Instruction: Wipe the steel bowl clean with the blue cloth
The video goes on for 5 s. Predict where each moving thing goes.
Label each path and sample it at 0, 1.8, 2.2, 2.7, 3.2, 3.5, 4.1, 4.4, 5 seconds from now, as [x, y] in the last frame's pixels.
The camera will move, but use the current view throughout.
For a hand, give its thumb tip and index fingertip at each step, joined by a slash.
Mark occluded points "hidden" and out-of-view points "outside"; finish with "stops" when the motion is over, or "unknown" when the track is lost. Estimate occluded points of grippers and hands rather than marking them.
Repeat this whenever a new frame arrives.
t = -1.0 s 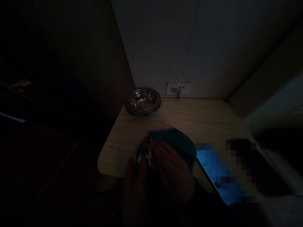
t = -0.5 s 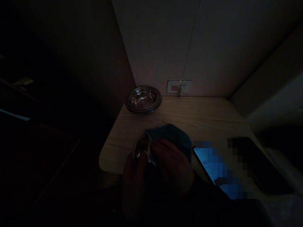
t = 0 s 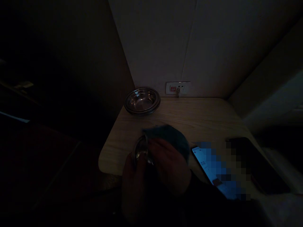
small steel bowl: [146, 155] [148, 156] [146, 158] [143, 159] [142, 163] [141, 164] [142, 165] [142, 163] [143, 162]
blue cloth: [168, 141] [169, 144] [164, 145] [152, 141] [150, 146] [149, 146] [150, 148] [151, 147] [154, 148]
left hand: [148, 169]/[144, 155] [142, 154]/[140, 146] [132, 146]/[135, 145] [133, 144]/[139, 144] [133, 146]/[140, 151] [133, 147]/[139, 153] [134, 147]/[141, 151] [134, 145]/[141, 147] [135, 144]/[141, 144]
right hand: [156, 165]/[146, 157] [174, 167]/[168, 157] [162, 169]/[155, 158] [146, 162]/[139, 157] [139, 166]/[135, 160] [139, 166]/[134, 159] [140, 168]/[135, 160] [150, 168]/[142, 161] [152, 169]/[145, 163]

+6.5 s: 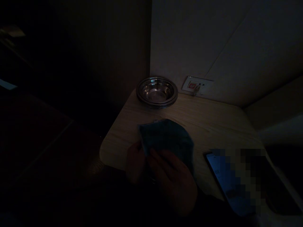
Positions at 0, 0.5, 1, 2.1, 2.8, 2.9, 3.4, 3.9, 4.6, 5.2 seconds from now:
small steel bowl: [155, 163] [162, 159] [160, 158] [155, 150] [149, 154] [150, 155] [150, 156] [152, 158] [156, 156] [155, 156]
blue cloth: [168, 141] [180, 144] [194, 147] [186, 146] [170, 139] [172, 145] [169, 138] [171, 147] [182, 149] [185, 150]
left hand: [151, 142]/[156, 145] [150, 136]/[155, 137] [148, 142]/[149, 136] [147, 133]/[142, 131] [148, 135]/[146, 133] [148, 135]/[146, 133] [149, 135]/[149, 133] [149, 136]/[150, 135] [150, 135]/[149, 134] [146, 138]/[143, 134]

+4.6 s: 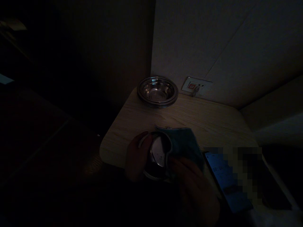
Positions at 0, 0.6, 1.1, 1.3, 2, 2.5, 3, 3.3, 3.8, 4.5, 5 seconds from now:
blue cloth: [183, 148] [185, 149] [180, 145] [178, 142] [179, 153] [174, 143] [174, 141] [173, 141] [177, 152] [189, 149] [186, 153]
right hand: [179, 176]/[168, 165] [180, 177]/[171, 165] [167, 172]/[159, 163] [167, 173]/[158, 164] [167, 175]/[157, 166] [166, 174]/[157, 165] [165, 173]/[155, 164] [165, 173]/[156, 164] [163, 176]/[154, 169] [200, 167]/[193, 158] [202, 175]/[196, 167]

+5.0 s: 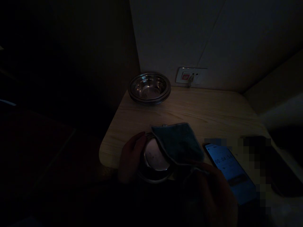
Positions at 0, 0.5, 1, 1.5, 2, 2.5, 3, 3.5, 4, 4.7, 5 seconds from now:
small steel bowl: [156, 157] [154, 157] [151, 154] [152, 155] [152, 156] [154, 155] [157, 157] [149, 158] stops
blue cloth: [181, 148] [180, 142] [178, 136] [175, 135] [177, 133] [178, 130] [186, 144] [167, 143] [161, 144] [164, 147] [164, 147]

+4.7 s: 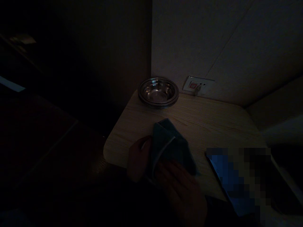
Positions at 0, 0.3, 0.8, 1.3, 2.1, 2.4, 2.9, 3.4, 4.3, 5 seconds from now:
small steel bowl: [153, 160] [152, 159] [161, 159] [160, 156] [157, 150] [155, 150] [154, 149] [159, 153] [159, 155] [158, 151]
blue cloth: [170, 148] [170, 148] [180, 144] [182, 146] [181, 147] [173, 147] [172, 141] [178, 150] [179, 150] [177, 144]
right hand: [164, 180]/[152, 169] [166, 183]/[153, 171] [189, 173]/[180, 161] [191, 168]/[185, 159] [167, 170]/[159, 163] [159, 168]/[153, 160] [160, 170]/[154, 164] [167, 173]/[158, 168] [170, 172]/[162, 166] [168, 174]/[158, 166]

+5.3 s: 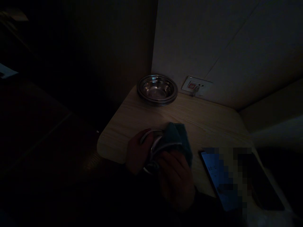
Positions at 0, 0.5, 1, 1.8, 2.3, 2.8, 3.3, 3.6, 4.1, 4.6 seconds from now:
small steel bowl: [155, 151] [157, 156] [153, 154] [157, 155] [161, 156] [157, 155] [158, 155] [158, 155] [160, 155] [158, 157]
blue cloth: [174, 144] [176, 153] [169, 143] [179, 151] [188, 153] [183, 147] [185, 148] [184, 148] [185, 147] [182, 148]
right hand: [164, 172]/[155, 165] [164, 169]/[155, 162] [161, 170]/[152, 164] [169, 175]/[162, 169] [186, 180]/[179, 171] [171, 176]/[164, 170] [174, 179]/[167, 174] [175, 180]/[169, 174] [176, 180]/[169, 174] [171, 177]/[162, 170]

